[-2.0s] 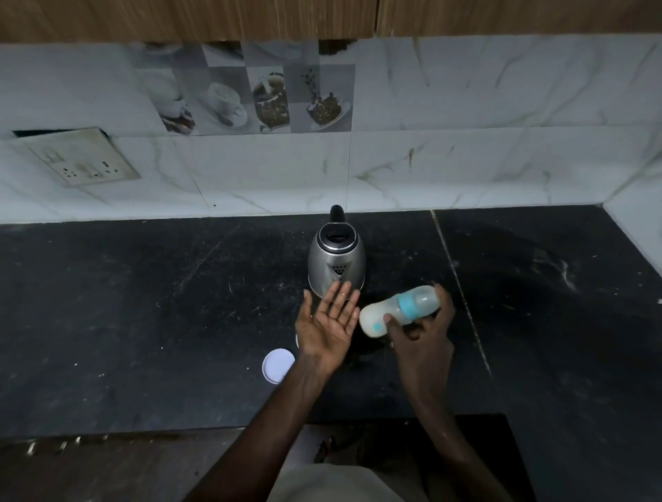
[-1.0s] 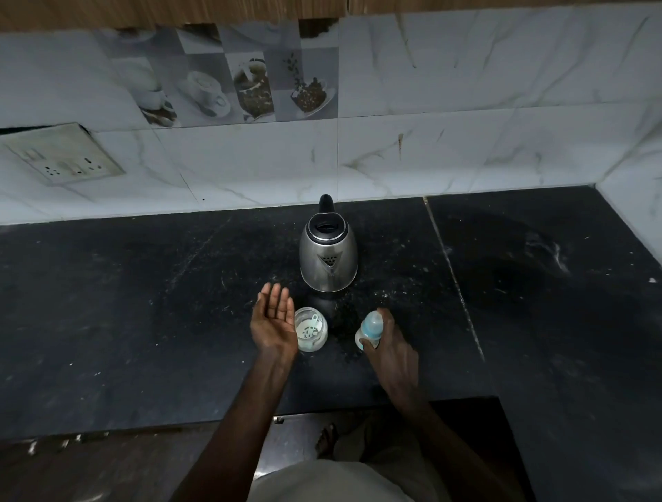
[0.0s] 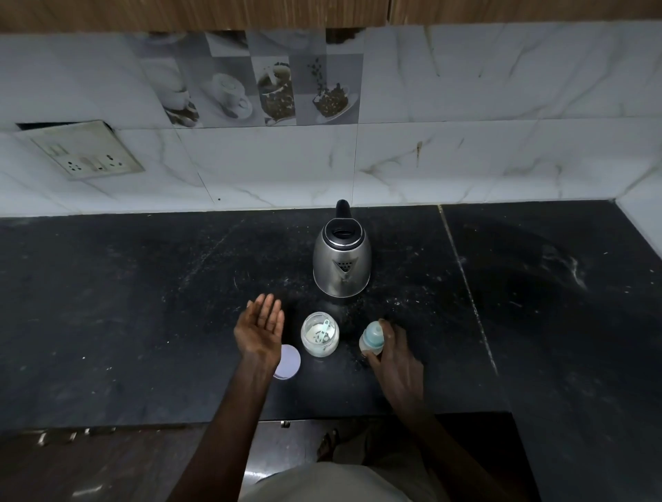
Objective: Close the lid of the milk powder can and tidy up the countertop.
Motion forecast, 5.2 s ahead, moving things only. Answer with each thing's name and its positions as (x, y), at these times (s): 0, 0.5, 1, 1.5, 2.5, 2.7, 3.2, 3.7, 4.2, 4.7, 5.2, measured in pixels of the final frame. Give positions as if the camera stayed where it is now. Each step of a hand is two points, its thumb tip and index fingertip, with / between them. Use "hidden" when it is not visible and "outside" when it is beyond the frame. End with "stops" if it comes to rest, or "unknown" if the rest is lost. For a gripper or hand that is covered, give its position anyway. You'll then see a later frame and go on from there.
small milk powder jar: (320, 335) (320, 335) (320, 335) (318, 336) (322, 355) (323, 354) (321, 355) (320, 351) (320, 349) (323, 354) (326, 350)
round white jar lid: (286, 361) (288, 358) (274, 325) (315, 328) (320, 350) (319, 345) (315, 345) (311, 344) (313, 344) (317, 350) (311, 354)
left hand: (255, 303)/(269, 295) (307, 373)/(284, 338) (296, 337)/(268, 313) (337, 343)/(312, 311) (340, 373)/(316, 325) (340, 376)/(320, 329) (334, 375)/(317, 327) (336, 375)/(320, 327) (336, 376)/(320, 326) (333, 379)/(322, 331) (331, 372)/(316, 326)
right hand: (363, 364)/(381, 324) (374, 365)/(390, 326) (358, 343)/(355, 319) (315, 335)/(315, 302) (321, 362)/(324, 325) (311, 348)/(334, 321) unknown

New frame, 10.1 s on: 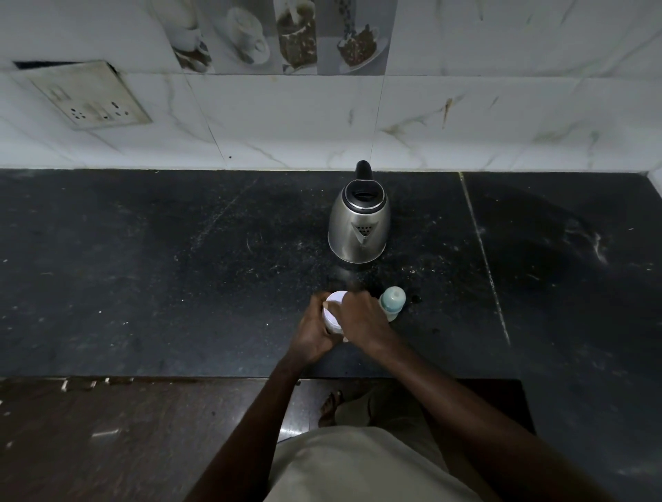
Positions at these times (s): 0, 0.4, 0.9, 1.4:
baby bottle with teal collar: (391, 303) (391, 303) (393, 300) (388, 287)
small milk powder jar: (334, 319) (341, 278) stops
round white jar lid: (337, 308) (341, 268) stops
left hand: (351, 334)/(333, 297) (350, 298)/(329, 265) (344, 295)/(327, 260) (342, 295)/(325, 261)
right hand: (330, 298)/(347, 303) (379, 305)/(378, 287) (385, 317)/(400, 295) (382, 309)/(396, 288)

